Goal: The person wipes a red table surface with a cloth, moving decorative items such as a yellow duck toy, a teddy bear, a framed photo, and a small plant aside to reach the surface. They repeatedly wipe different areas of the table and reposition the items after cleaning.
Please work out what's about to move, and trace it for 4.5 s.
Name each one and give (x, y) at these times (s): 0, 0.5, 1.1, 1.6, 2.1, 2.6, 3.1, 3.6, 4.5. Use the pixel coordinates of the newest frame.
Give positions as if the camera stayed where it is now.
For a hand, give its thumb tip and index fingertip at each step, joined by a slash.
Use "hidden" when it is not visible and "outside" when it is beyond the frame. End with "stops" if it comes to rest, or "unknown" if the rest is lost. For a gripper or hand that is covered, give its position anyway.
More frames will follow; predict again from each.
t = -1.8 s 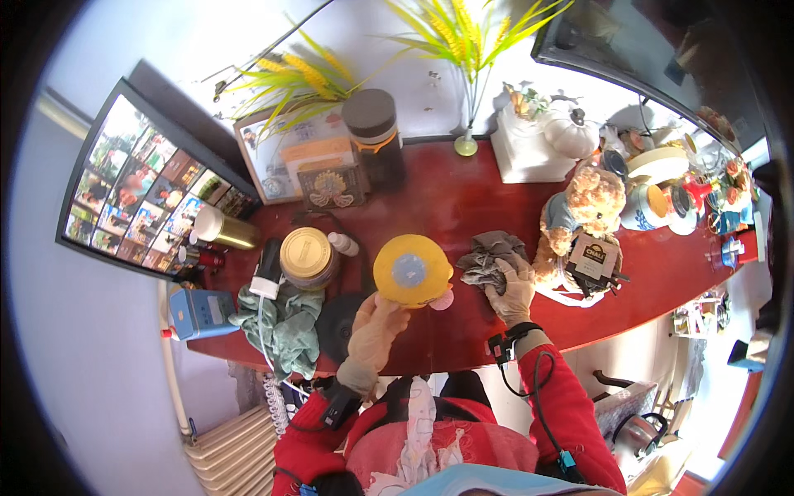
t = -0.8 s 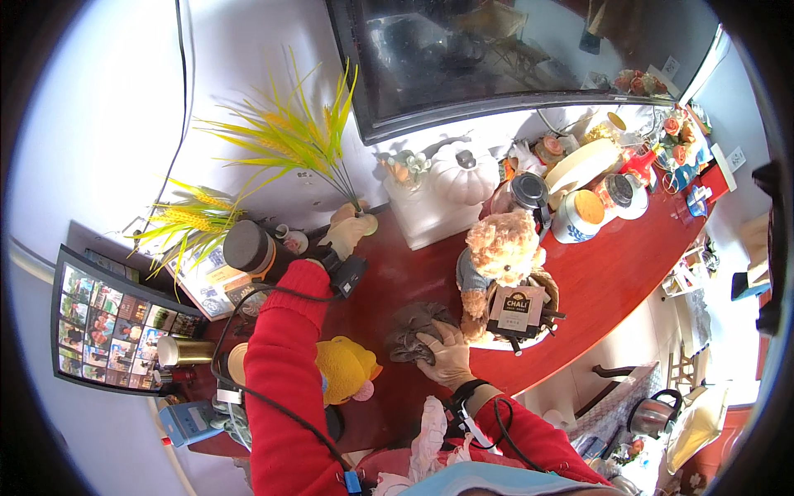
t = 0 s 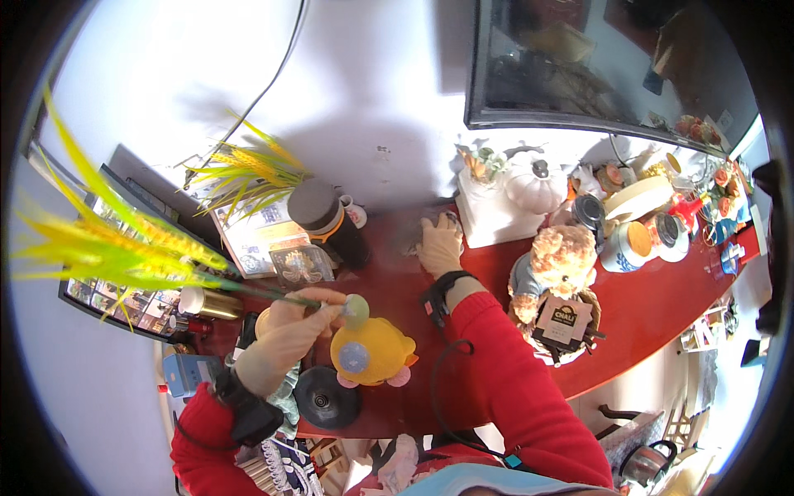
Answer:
gray cleaning cloth: (424, 233) (411, 236) (395, 241) (418, 212) (449, 308) stops
green vase with wheat stalks: (198, 275) (169, 318) (159, 315) (161, 329) (269, 187) (379, 151) (406, 159) (404, 156) (423, 146)
left hand: (335, 305)/(339, 299) (303, 321)/(310, 311) (276, 316)/(283, 308) (279, 334)/(284, 326) (373, 252)/(375, 249) (421, 207)/(420, 209) (434, 207)/(429, 211) (433, 203)/(429, 203) (398, 272)/(406, 251)
right hand: (420, 246)/(426, 220) (411, 257)/(406, 242) (403, 262)/(395, 245) (422, 222)/(426, 211) (447, 336)/(448, 311) stops

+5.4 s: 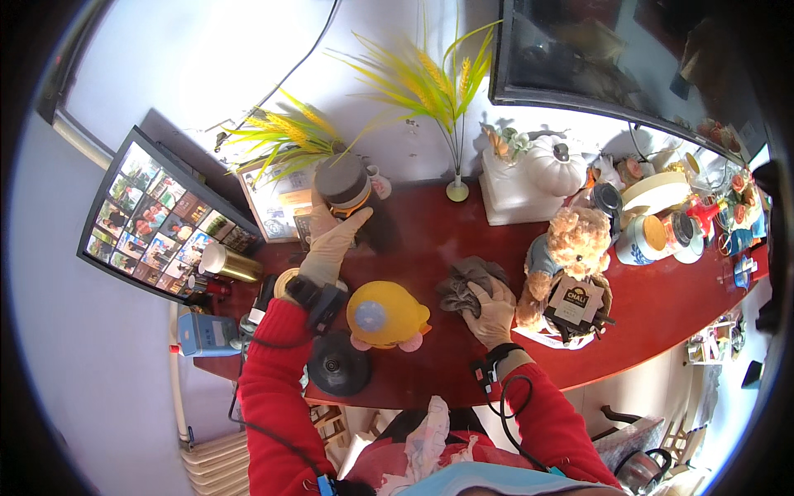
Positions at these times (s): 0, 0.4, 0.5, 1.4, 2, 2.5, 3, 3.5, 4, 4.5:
gray cleaning cloth: (468, 284) (472, 276) (480, 244) (392, 177) (407, 206) (353, 195) (366, 193) (401, 186) (381, 191) (377, 198)
dark canister with orange band: (351, 198) (372, 220) (378, 222) (381, 214) (374, 216) (367, 248) (364, 227) (368, 219) (372, 221) (363, 231)
left hand: (369, 212)/(335, 175) (382, 250)/(352, 191) (389, 258)/(363, 187) (391, 247)/(371, 188) (384, 246)/(360, 190) (389, 250)/(366, 194) (376, 238)/(367, 193) (387, 250)/(361, 191) (379, 251)/(365, 194) (370, 258)/(357, 190)
right hand: (465, 310)/(470, 285) (477, 288)/(485, 263) (481, 269)/(490, 237) (390, 197)/(396, 158) (395, 195)/(398, 197) (364, 235)/(349, 202) (374, 220)/(367, 185) (403, 197)/(415, 172) (381, 193)/(392, 176) (370, 200)/(374, 192)

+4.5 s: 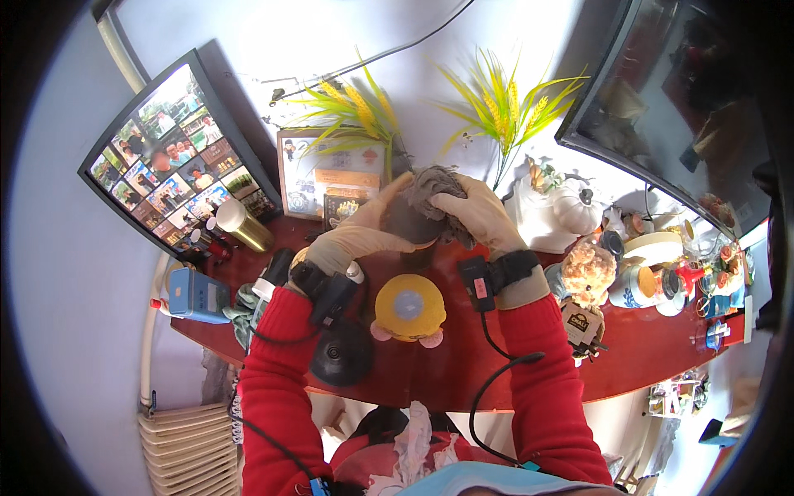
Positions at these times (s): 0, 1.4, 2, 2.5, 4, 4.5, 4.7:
gray cleaning cloth: (437, 196) (427, 267) (424, 227) (476, 288) stops
dark canister with orange band: (411, 223) (397, 228) (375, 228) (428, 208) (469, 163) stops
left hand: (415, 250)/(413, 183) (393, 248)/(390, 192) (375, 251)/(356, 193) (420, 225)/(419, 168) (409, 191)/(395, 177) (416, 179)/(403, 179) (425, 181)/(415, 181)
right hand: (434, 196)/(431, 189) (434, 278)/(434, 267) (427, 238)/(422, 226) (472, 315)/(477, 290) stops

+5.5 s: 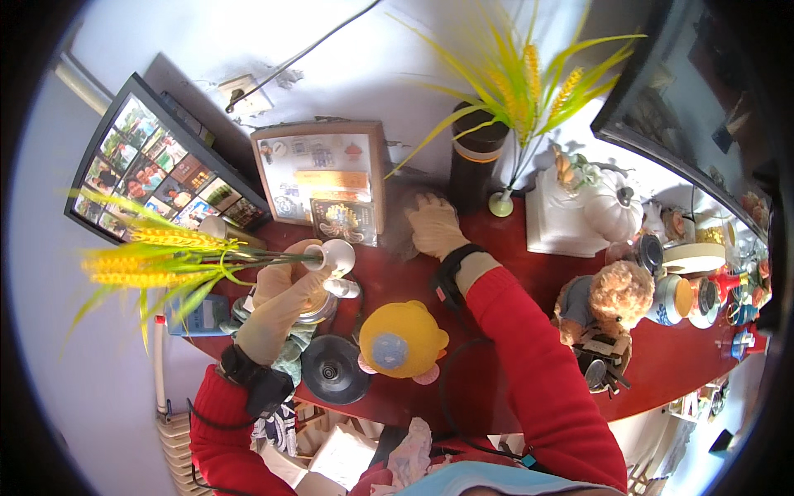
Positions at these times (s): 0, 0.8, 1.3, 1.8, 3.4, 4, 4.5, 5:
gray cleaning cloth: (407, 226) (451, 276) (473, 294) (406, 202) (484, 303) stops
white vase with wheat stalks: (233, 258) (305, 174) (349, 146) (279, 178) (361, 157) (412, 115) (418, 117) (407, 124)
left hand: (331, 271)/(324, 248) (388, 204)/(383, 197) (412, 191)/(407, 183) (370, 213)/(368, 203) (427, 175)/(426, 184) (430, 186)/(421, 170) (443, 190)/(423, 185) (423, 190)/(415, 177)
right hand: (417, 226)/(411, 213) (457, 298)/(444, 277) (472, 320)/(466, 290) (412, 214)/(403, 192) (480, 329)/(485, 301) stops

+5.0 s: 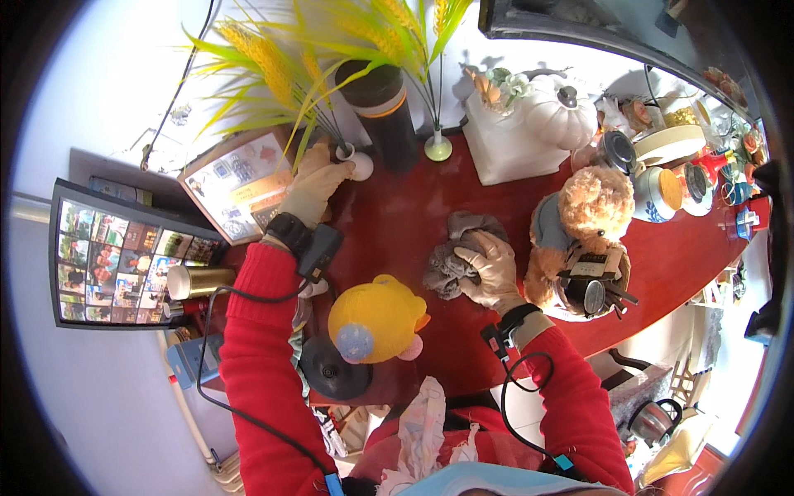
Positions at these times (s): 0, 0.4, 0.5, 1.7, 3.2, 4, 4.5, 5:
gray cleaning cloth: (457, 254) (458, 250) (458, 250) (472, 264) (383, 276) (411, 346) (490, 362) (541, 339)
yellow duck toy: (376, 321) (376, 321) (376, 321) (395, 214) (406, 184) stops
left hand: (351, 164)/(342, 153) (345, 191)/(346, 174) (339, 202)/(348, 190) (407, 244)/(351, 179) (345, 416)/(330, 396) (326, 389)/(317, 371) (335, 392)/(330, 372) (333, 391)/(330, 370)
right hand: (464, 280)/(457, 251) (462, 276)/(457, 248) (463, 275)/(457, 248) (477, 295)/(475, 268) (395, 299)/(380, 276) (418, 372)/(404, 352) (482, 385)/(480, 373) (580, 341)/(583, 331)

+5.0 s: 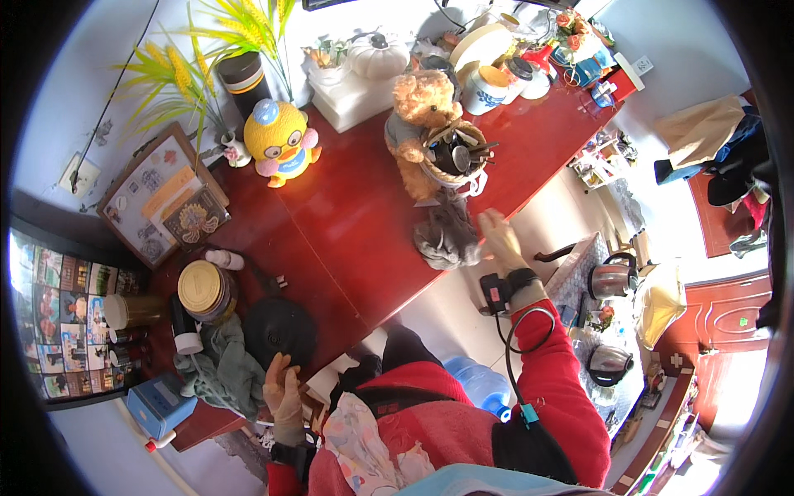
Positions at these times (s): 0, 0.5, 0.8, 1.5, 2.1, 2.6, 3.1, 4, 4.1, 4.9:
gray cleaning cloth: (447, 234) (427, 253) (357, 268) (379, 233) (376, 227) (368, 240) (357, 197) (290, 229) (260, 226) (358, 275)
left hand: (292, 371)/(280, 354) (323, 355)/(310, 336) (360, 295)/(352, 277) (313, 328)/(310, 311) (313, 376)/(309, 363) (321, 379)/(317, 369) (319, 383)/(315, 373) (329, 389)/(326, 381) (333, 392)/(329, 384) (314, 379)/(310, 368)
right hand: (479, 215)/(480, 212) (382, 293)/(378, 265) (391, 259)/(387, 224) (409, 207)/(398, 182) (364, 276)/(376, 229) (382, 257)/(374, 237) (370, 224)/(362, 202) (300, 250)/(284, 233) (279, 239)/(262, 225) (379, 286)/(363, 267)

